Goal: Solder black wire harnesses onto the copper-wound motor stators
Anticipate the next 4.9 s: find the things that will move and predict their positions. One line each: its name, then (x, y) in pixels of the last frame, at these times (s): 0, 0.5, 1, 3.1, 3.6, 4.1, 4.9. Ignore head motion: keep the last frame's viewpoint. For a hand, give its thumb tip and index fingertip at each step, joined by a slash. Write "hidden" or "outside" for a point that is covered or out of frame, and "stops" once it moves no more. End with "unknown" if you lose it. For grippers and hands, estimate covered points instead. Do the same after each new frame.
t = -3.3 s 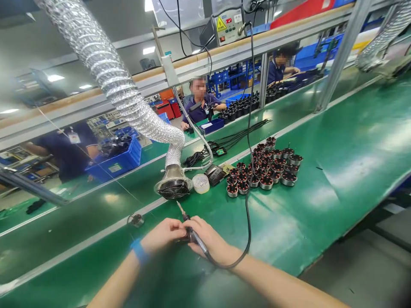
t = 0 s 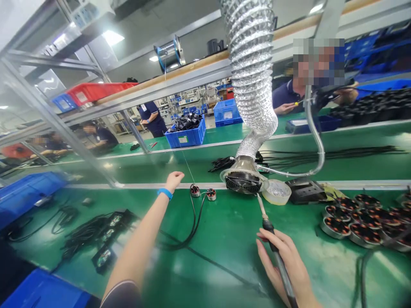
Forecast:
grey soldering iron: (277, 257) (273, 241) (269, 228) hidden (307, 280) (379, 272) (342, 235)
bundle of black wire harnesses: (228, 163) (226, 158) (223, 154) outside hidden hidden hidden
left hand: (185, 172)/(183, 172) (222, 172)/(223, 157) (204, 160)/(203, 156) outside unknown

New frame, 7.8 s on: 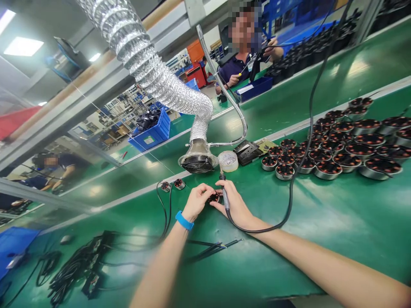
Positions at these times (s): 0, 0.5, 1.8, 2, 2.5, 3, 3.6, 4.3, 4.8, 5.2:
grey soldering iron: (225, 197) (226, 196) (217, 201) (218, 206) (215, 207) (218, 209) (209, 215) (214, 212) (234, 211) (234, 211)
copper-wound motor stator: (213, 198) (214, 198) (209, 203) (207, 204) (204, 205) (206, 204) (202, 205) (204, 205) stops
black wire harness: hidden hidden (140, 273) (141, 270) (146, 266) (148, 260) (151, 261) (149, 258) stops
left hand: (214, 189)/(214, 194) (221, 193)/(217, 198) (193, 209)/(196, 206) (196, 208)/(200, 208) (199, 209)/(201, 211) (198, 209)/(198, 211) (206, 218)/(205, 221) (199, 208)/(199, 212) stops
right hand: (214, 201)/(216, 186) (213, 202)/(217, 185) (206, 209)/(207, 191) (205, 211)/(205, 193) (201, 206)/(202, 197) (200, 207)/(207, 199) (198, 210)/(195, 203) (205, 205)/(200, 198) (217, 201)/(211, 206) (215, 201)/(209, 206)

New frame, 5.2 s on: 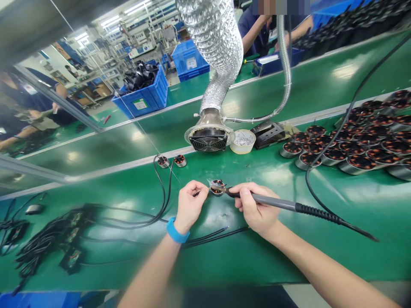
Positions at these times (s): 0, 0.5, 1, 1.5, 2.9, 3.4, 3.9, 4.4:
grey soldering iron: (268, 201) (270, 202) (272, 202) (234, 194) (228, 195) (264, 196) (271, 199) (274, 196)
copper-wound motor stator: (218, 187) (218, 187) (218, 187) (217, 186) (210, 191) stops
right hand: (241, 187)/(230, 192) (243, 187)/(232, 191) (246, 185)/(235, 187) (223, 190)/(222, 174) (219, 189)/(213, 180) (236, 183)/(231, 179) (246, 188)/(237, 194) (249, 184)/(239, 190)

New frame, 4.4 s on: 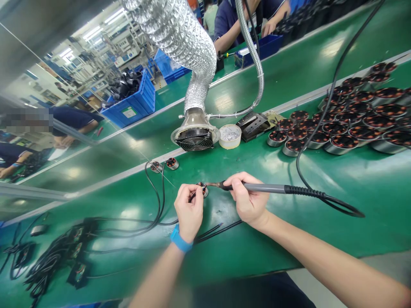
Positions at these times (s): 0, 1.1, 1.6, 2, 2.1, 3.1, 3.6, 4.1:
grey soldering iron: (257, 187) (230, 193) (213, 194) (212, 195) (212, 196) (214, 196) (249, 192) (248, 194)
black wire harness: (151, 248) (149, 248) (142, 250) (141, 251) (141, 251) (146, 225) stops
right hand: (232, 179)/(225, 186) (214, 184)/(207, 182) (206, 191)/(194, 183) (203, 193)/(192, 188) (204, 193)/(192, 188) (206, 190)/(195, 183) (226, 184)/(221, 191) (224, 187)/(218, 193)

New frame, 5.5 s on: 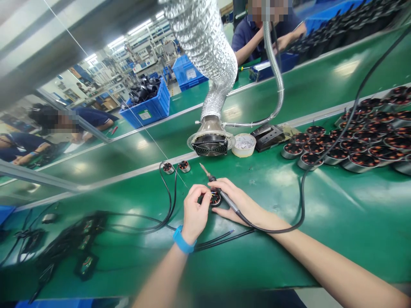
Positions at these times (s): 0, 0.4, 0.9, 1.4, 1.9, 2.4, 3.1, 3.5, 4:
copper-wound motor stator: (215, 198) (220, 189) (221, 192) (218, 194) stops
black wire harness: (162, 222) (162, 224) (187, 231) (185, 237) (182, 237) (186, 242) stops
left hand: (209, 192)/(212, 198) (205, 189)/(207, 194) (203, 187)/(203, 189) (221, 196)/(212, 199) (215, 195)/(210, 201) (220, 197)/(216, 202) (216, 202)/(212, 205) (220, 204)/(213, 202) (223, 207)/(213, 200)
right hand: (216, 208)/(209, 186) (223, 197)/(216, 183) (227, 195)/(214, 188) (227, 197)/(213, 191) (224, 198)/(211, 192) stops

